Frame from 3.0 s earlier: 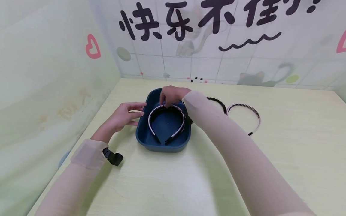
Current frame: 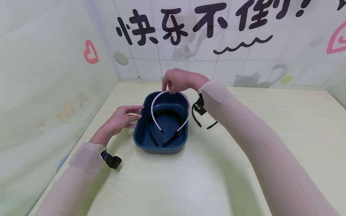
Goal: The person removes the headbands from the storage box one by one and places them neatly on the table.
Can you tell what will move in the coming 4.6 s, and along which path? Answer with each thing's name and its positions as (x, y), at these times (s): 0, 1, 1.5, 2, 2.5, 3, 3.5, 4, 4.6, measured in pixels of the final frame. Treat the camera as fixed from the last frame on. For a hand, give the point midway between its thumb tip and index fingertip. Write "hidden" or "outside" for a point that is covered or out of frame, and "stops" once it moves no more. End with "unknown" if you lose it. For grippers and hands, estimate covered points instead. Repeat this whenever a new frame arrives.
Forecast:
pink toothed headband: (170, 112) (188, 104) (200, 102) (211, 105) (222, 106) (235, 109) (244, 111) (254, 112) (264, 116)
right hand: (161, 91) (179, 83) (191, 82) (202, 84) (213, 86) (225, 89) (234, 91) (242, 93) (253, 97)

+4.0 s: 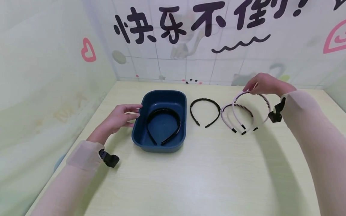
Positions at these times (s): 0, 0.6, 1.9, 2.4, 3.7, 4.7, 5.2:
pink toothed headband: (251, 111) (262, 115) (272, 122) stops
right hand: (240, 92) (251, 96) (260, 105) (259, 107) (253, 101) (229, 97) (216, 96)

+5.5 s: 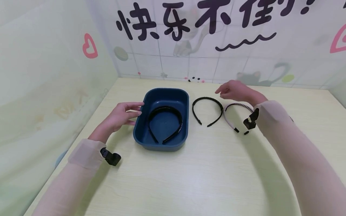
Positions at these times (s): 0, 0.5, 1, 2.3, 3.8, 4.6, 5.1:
right hand: (212, 95) (201, 94) (191, 94) (165, 98) (151, 106) (153, 108) (154, 107)

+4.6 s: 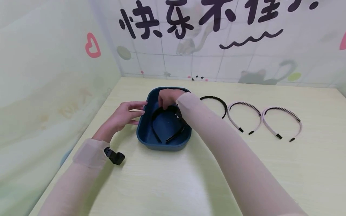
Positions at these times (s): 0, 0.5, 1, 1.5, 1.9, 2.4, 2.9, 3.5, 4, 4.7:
thin black toothed headband: (168, 124) (168, 124) (169, 123) (168, 122) (168, 122) (169, 121) (170, 120) (171, 116) (173, 112) (183, 109)
right hand: (156, 107) (157, 107) (157, 105) (156, 104) (156, 103) (158, 102) (161, 101) (161, 94) (162, 91) (171, 90)

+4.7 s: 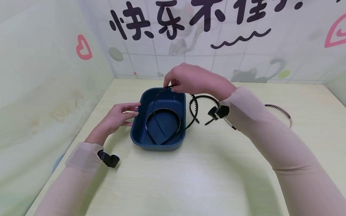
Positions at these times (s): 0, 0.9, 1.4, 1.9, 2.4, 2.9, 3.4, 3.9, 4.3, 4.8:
thin black toothed headband: (176, 109) (203, 117) (209, 125) (208, 133) (207, 139) (205, 142) (204, 145) stops
right hand: (163, 91) (187, 97) (195, 105) (194, 113) (193, 119) (190, 123) (189, 126) (188, 127) stops

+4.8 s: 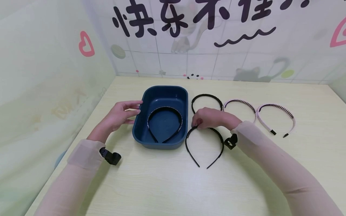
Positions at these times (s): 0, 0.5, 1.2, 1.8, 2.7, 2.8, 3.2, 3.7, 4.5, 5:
right hand: (189, 127) (189, 126) (186, 114) (178, 108) (163, 105) (162, 105) (156, 106) (150, 106) (151, 108) (153, 108)

